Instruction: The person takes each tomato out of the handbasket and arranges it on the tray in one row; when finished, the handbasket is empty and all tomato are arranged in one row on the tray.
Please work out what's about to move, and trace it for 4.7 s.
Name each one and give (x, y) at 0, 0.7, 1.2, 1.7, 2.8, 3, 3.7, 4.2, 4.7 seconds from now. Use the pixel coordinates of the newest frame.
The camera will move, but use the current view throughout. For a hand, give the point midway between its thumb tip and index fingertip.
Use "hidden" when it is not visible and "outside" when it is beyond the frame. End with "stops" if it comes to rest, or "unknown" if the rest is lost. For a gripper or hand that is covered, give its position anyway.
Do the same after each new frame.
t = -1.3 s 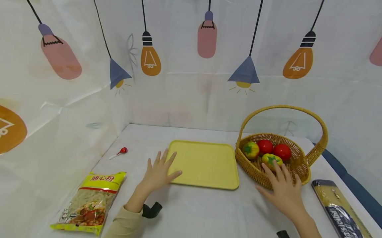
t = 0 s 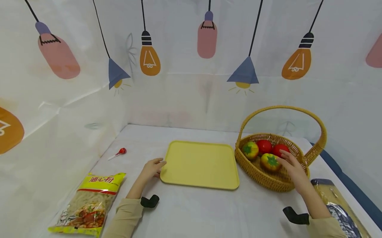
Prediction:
yellow-red tomato with green stem: (271, 162) (271, 162) (270, 161) (270, 161) (266, 152) (262, 151) (251, 151) (240, 151) (228, 151)
right hand: (283, 154) (275, 157) (271, 159) (271, 163) (266, 150) (262, 149) (252, 150) (242, 151) (229, 151)

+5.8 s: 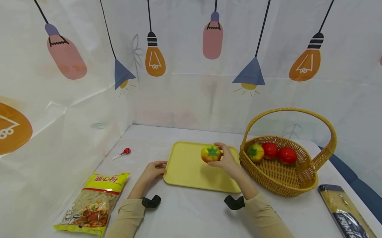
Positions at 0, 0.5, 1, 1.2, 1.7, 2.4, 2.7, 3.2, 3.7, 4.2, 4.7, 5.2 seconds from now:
yellow-red tomato with green stem: (211, 154) (206, 155) (199, 156) (196, 156) (190, 156) (181, 157) (179, 158) (177, 158) stops
right hand: (212, 154) (207, 155) (200, 156) (197, 157) (190, 156) (181, 158) (179, 159) (178, 158) (180, 157) (184, 155) (191, 153) (198, 151)

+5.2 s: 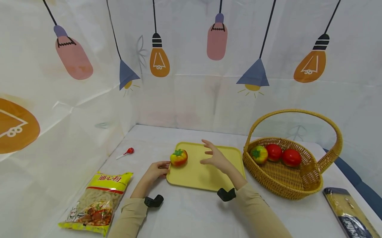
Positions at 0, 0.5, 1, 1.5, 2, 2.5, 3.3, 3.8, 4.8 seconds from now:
right hand: (201, 151) (207, 151) (216, 151) (229, 147) (241, 145) (254, 144) (268, 142) (270, 140) (262, 145)

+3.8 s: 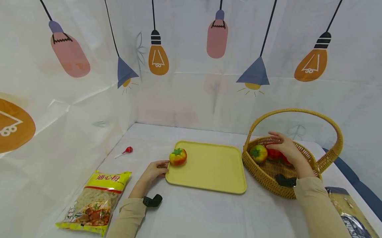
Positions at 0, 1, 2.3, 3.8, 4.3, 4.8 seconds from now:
yellow-red tomato with green stem: (259, 154) (259, 154) (258, 156) (261, 149) (257, 149) (250, 149)
right hand: (270, 139) (262, 144) (257, 160) (263, 148) (258, 149) (251, 149)

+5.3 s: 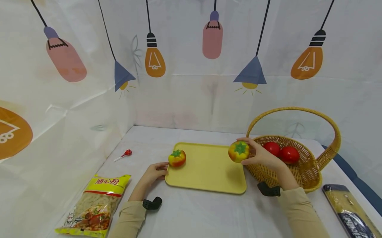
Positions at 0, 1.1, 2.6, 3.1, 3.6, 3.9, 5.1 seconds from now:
yellow-red tomato with green stem: (239, 152) (222, 156) (203, 159) (199, 159) (195, 160) stops
right hand: (241, 152) (223, 156) (204, 158) (199, 160) (196, 160) (195, 161) (200, 158)

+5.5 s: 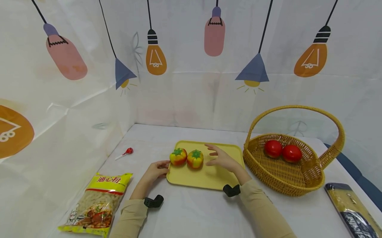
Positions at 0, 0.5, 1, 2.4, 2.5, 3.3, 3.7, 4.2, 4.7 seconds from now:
right hand: (206, 155) (210, 155) (213, 154) (227, 150) (227, 150) (241, 150) (251, 149) (262, 144) (272, 138)

